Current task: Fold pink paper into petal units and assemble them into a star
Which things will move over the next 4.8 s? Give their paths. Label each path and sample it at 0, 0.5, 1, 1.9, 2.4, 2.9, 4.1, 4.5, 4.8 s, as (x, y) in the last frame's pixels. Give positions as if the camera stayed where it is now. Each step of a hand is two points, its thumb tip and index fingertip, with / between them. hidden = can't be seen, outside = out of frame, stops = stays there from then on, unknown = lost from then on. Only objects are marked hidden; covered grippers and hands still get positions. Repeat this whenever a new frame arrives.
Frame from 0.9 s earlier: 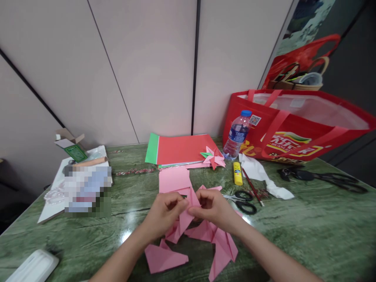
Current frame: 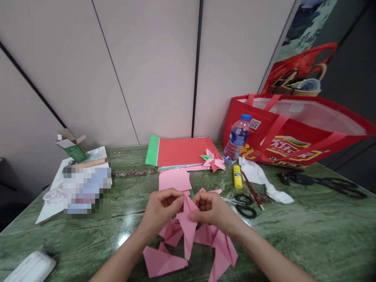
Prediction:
pink folded paper petal unit: (186, 222) (186, 203) (189, 214) (192, 221) (183, 211) (183, 217) (184, 213) (182, 213) (179, 211)
pink folded paper petal unit: (192, 208) (195, 205) (194, 206) (196, 210) (190, 202) (192, 211) (193, 218) (193, 215) (190, 207)
left hand: (185, 198)/(187, 203) (183, 201)/(188, 203) (179, 194)/(179, 204) (187, 196)/(184, 202) (180, 192)/(178, 197) (182, 196)/(182, 197) (189, 203)/(186, 206) (183, 198)/(184, 203) (183, 195)/(183, 196)
right hand: (189, 219)/(197, 210) (196, 206)/(196, 210) (190, 205)/(192, 202) (194, 198)/(191, 206) (190, 204)/(187, 194) (192, 202)/(186, 199) (189, 210)/(188, 203) (191, 207)/(187, 201) (191, 203)/(195, 201)

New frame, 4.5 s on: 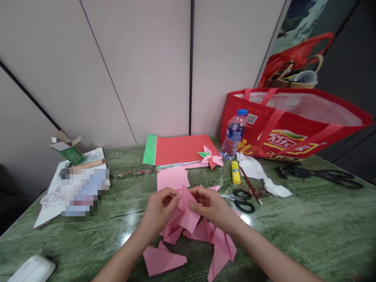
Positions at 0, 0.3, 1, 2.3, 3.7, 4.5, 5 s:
pink folded paper petal unit: (179, 211) (176, 210) (182, 202) hidden hidden (167, 199) (170, 198)
pink folded paper petal unit: (190, 213) (187, 205) (190, 197) (208, 186) (205, 198) (195, 175) (195, 175)
pink folded paper petal unit: (236, 213) (236, 213) (236, 213) (236, 213) (236, 213) (211, 222) (213, 221)
left hand: (181, 196)/(182, 202) (180, 194)/(180, 195) (186, 203)/(183, 192) (177, 200)/(179, 199) unknown
right hand: (188, 206)/(185, 199) (188, 201)/(193, 199) (188, 203)/(194, 195) (209, 177)/(209, 172) (224, 245)/(199, 196) (201, 215)/(193, 212) (206, 213)/(203, 210)

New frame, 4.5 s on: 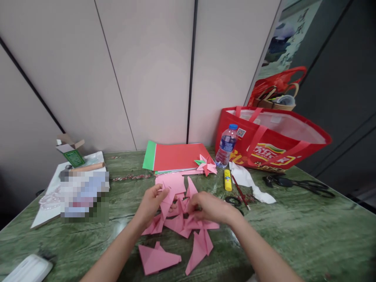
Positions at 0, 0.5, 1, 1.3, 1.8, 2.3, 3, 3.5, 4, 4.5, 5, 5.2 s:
pink folded paper petal unit: (166, 201) (169, 200) (174, 201) (175, 201) (176, 201) (178, 202) (178, 202) (178, 204) (180, 207) stops
pink folded paper petal unit: (204, 222) (207, 220) (194, 186) (190, 189) (188, 190) (187, 188) stops
left hand: (173, 189)/(171, 191) (173, 190)/(172, 195) (174, 192)/(174, 194) (176, 195)/(174, 195) (176, 195)/(173, 194) (177, 195)/(173, 195) (178, 194)/(174, 198) (179, 195)/(174, 194) (178, 197)/(177, 196) (178, 201)/(178, 194) (179, 201)/(176, 199) (179, 197)/(173, 198)
right hand: (196, 218)/(189, 214) (201, 215)/(198, 212) (198, 181)/(199, 183) (195, 185)/(196, 185) (191, 193)/(190, 180) (189, 195)/(186, 182) (188, 196)/(186, 183) (186, 198)/(186, 183) (186, 194)/(187, 196) stops

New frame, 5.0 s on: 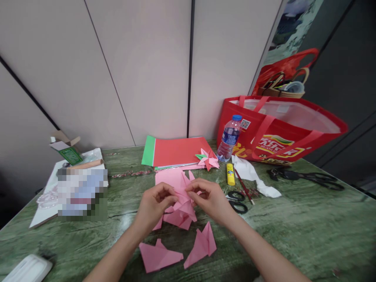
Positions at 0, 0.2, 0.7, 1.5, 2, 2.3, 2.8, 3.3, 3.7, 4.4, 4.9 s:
pink folded paper petal unit: (181, 204) (181, 204) (179, 206) (177, 203) (177, 199) (179, 198) (179, 206) (180, 209) (181, 213) (178, 204) (181, 200)
pink folded paper petal unit: (185, 190) (185, 189) (182, 190) (183, 192) (182, 192) (186, 194) (183, 196) (185, 197) (189, 197) (192, 196) (193, 190)
left hand: (178, 198)/(175, 197) (179, 195)/(172, 196) (176, 193)/(173, 193) (178, 196)/(181, 198) (176, 196)/(180, 198) (178, 198)/(184, 202) (180, 199)/(177, 199) (181, 199)/(176, 196) (183, 202)/(179, 198) (182, 198)/(179, 199) (180, 193)/(176, 197)
right hand: (188, 193)/(185, 193) (188, 192)/(185, 194) (184, 199)/(186, 196) (185, 198)/(180, 196) (184, 199)/(181, 199) (184, 200)/(182, 192) (183, 197)/(193, 207) (184, 197)/(192, 207) (182, 205)/(199, 206) (184, 202)/(190, 198) (190, 189)/(193, 193)

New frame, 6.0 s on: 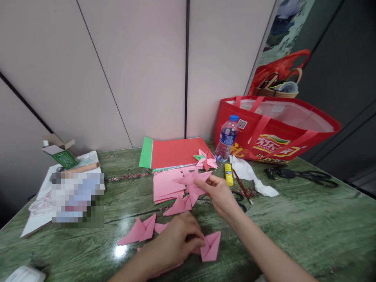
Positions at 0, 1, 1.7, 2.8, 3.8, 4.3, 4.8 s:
pink folded paper petal unit: (189, 183) (188, 185) (185, 199) (186, 201) (187, 204) (188, 206) (188, 207)
pink folded paper petal unit: (199, 183) (198, 185) (193, 191) (194, 195) (194, 199) stops
pink folded paper petal unit: (207, 246) (164, 188) (172, 195) (173, 196) (177, 199) (178, 211) (179, 214)
left hand: (206, 241)/(209, 245) (166, 186)/(158, 178) (176, 197)/(174, 196) (176, 200)/(173, 199) (180, 203)/(180, 200) (181, 204)/(173, 209) (180, 207)/(175, 208)
right hand: (196, 181)/(196, 179) (193, 185)/(200, 192) unknown

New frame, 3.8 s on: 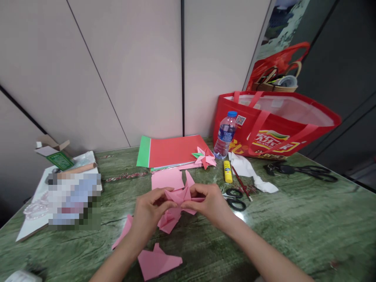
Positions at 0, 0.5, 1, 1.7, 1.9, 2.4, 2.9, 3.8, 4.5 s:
pink folded paper petal unit: (175, 199) (176, 211) (176, 214) (176, 214) (177, 213) (177, 211) (178, 210) (181, 211) (177, 217)
left hand: (177, 202)/(177, 200) (179, 203)/(171, 209) (178, 206)/(173, 208) (178, 207)/(176, 199) (179, 204)/(175, 197) (178, 203)/(174, 194) (176, 201)/(174, 201) (177, 207)/(172, 204) (176, 199)/(170, 196)
right hand: (180, 205)/(190, 206) (181, 205)/(193, 204) (181, 207)/(192, 204) (180, 207)/(187, 193) (181, 202)/(188, 190) (184, 202)/(187, 186) (184, 201)/(189, 194) (189, 200)/(191, 192) (184, 210)/(185, 194)

